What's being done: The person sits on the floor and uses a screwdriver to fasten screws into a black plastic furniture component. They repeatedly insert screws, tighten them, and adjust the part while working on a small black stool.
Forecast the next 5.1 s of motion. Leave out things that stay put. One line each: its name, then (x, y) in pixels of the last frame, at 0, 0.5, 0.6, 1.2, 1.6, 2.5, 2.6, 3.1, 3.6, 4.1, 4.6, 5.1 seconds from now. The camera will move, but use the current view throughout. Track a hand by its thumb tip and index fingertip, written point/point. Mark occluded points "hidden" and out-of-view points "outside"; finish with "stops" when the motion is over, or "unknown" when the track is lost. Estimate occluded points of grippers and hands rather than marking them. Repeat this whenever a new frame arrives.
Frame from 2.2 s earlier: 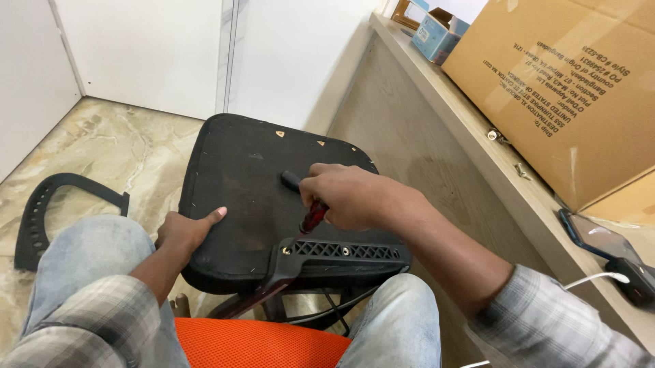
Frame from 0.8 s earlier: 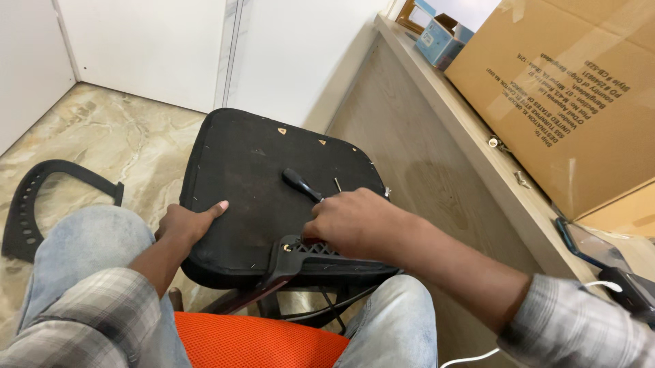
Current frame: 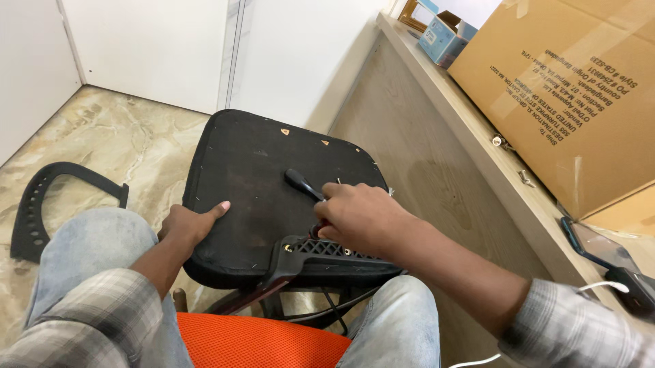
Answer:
red-handled screwdriver: (317, 230) (309, 240) (314, 244) (321, 232) (314, 245) (317, 239) (317, 238) (319, 235) (320, 246) (325, 243) (324, 234) (317, 243)
right hand: (323, 237)/(328, 225) (323, 242)/(313, 238) (324, 245)/(323, 239) (327, 243)/(317, 228) (326, 248)/(313, 245) (342, 254)/(325, 244) (338, 252)/(326, 244) (325, 238)/(331, 235) (337, 256)/(319, 243) (336, 252)/(326, 238) (330, 241)/(323, 218) (344, 250)/(316, 241)

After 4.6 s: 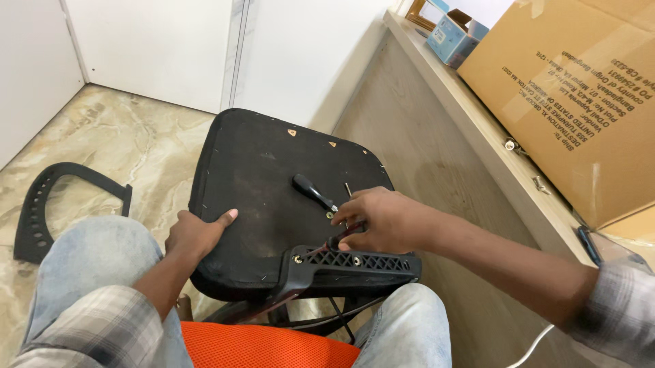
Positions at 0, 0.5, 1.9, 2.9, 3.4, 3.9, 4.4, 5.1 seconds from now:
red-handled screwdriver: (336, 240) (329, 250) (333, 247) (321, 252) (336, 251) (325, 243) (331, 242) (328, 246)
right hand: (342, 248)/(335, 224) (358, 257)/(328, 247) (353, 253)/(335, 244) (348, 259)/(333, 252) (344, 255)/(344, 258) (350, 247)/(326, 243) (344, 246)/(337, 240) (349, 250)/(326, 246)

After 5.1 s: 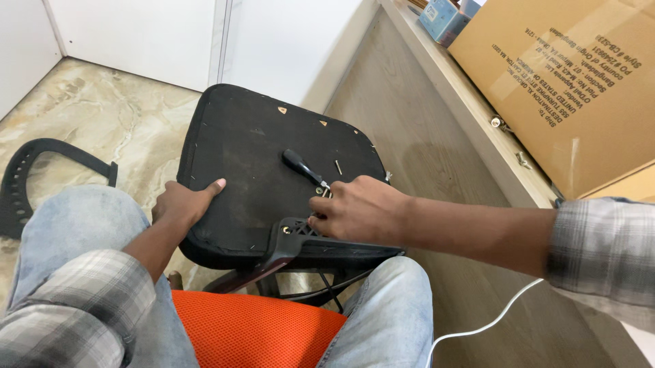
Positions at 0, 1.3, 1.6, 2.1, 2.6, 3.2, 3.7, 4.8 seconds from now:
red-handled screwdriver: (315, 219) (313, 216) (326, 215) (317, 207) (319, 221) (334, 220) (324, 217) (336, 218)
right hand: (336, 222)/(314, 218) (328, 223)/(315, 214) (338, 223)/(330, 215) (343, 213)/(329, 200) (345, 224)/(325, 216) (339, 224)/(337, 214) (353, 220)/(318, 215) (342, 229)/(325, 201)

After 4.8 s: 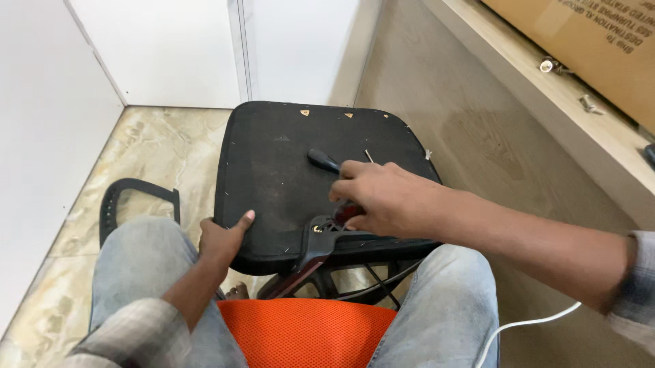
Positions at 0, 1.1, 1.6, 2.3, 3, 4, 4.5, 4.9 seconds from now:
red-handled screwdriver: (344, 215) (305, 200) (307, 212) (298, 224) (302, 225) (312, 222) (322, 221) (309, 222)
left hand: (252, 215)/(214, 221) (306, 211)/(315, 168) (313, 220)/(284, 216) (276, 233)/(303, 222) (280, 246)/(302, 222) (297, 221)/(312, 215) (320, 215)/(302, 203) (293, 223)/(308, 216)
right hand: (352, 225)/(331, 200) (325, 245)/(322, 222) (327, 273)/(327, 213) (328, 279)/(317, 223) (330, 276)/(323, 221) (337, 277)/(333, 217) (339, 268)/(334, 218) (336, 272)/(335, 216)

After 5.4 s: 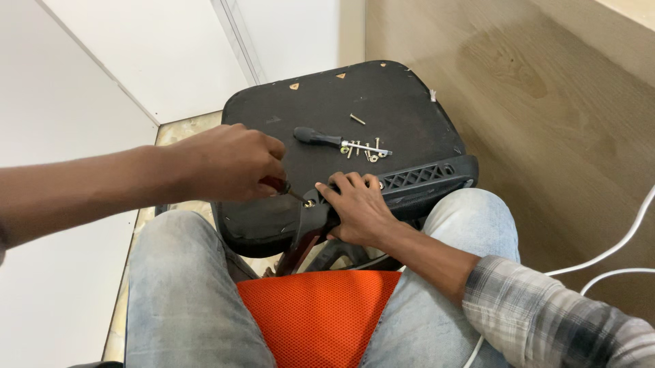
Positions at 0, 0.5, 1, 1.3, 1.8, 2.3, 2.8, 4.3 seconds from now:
red-handled screwdriver: (280, 186) (306, 187) (262, 183) (267, 181) (306, 159) (290, 167) (295, 178) (271, 168)
left hand: (274, 192)/(279, 184) (305, 183)/(294, 168) (293, 193)/(290, 164) (289, 143)/(271, 148) (328, 142)/(315, 163) (305, 146)/(299, 154) (274, 212)/(262, 204) (315, 213)/(312, 205)
right hand: (331, 241)/(319, 186) (332, 245)/(321, 187) (301, 207)/(300, 155) (309, 203)/(311, 164) (337, 245)/(325, 190) (325, 184)/(312, 130) (340, 179)/(323, 176) (337, 159)/(330, 146)

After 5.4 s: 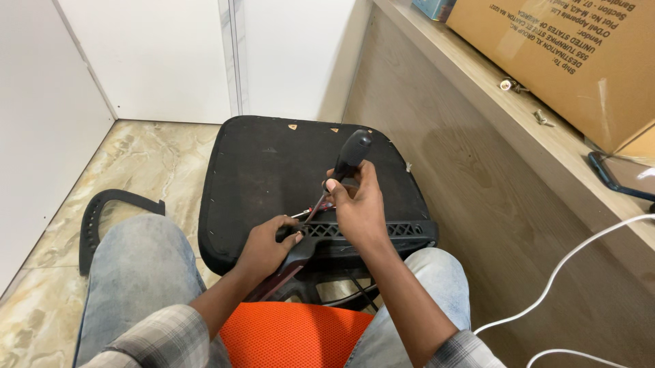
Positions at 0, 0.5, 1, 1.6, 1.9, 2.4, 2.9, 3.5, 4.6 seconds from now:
black-handled screwdriver: (338, 176) (375, 167) (369, 185) (325, 188) (313, 191) (295, 199) (306, 178) (331, 191) (314, 187)
left hand: (300, 235)/(298, 225) (311, 220)/(308, 220) (290, 228)/(294, 222) (298, 238)/(298, 232) (300, 239)/(299, 233) (296, 239)/(294, 233) (322, 187)/(299, 162) (344, 191)/(327, 193) (316, 208)/(303, 188)
right hand: (330, 181)/(342, 165) (371, 171)/(385, 155) (361, 189)/(372, 177) (311, 199)/(332, 187) (296, 200)/(319, 178) (296, 197)/(280, 156) (294, 179)/(288, 148) (365, 276)/(363, 223) (299, 189)/(308, 168)

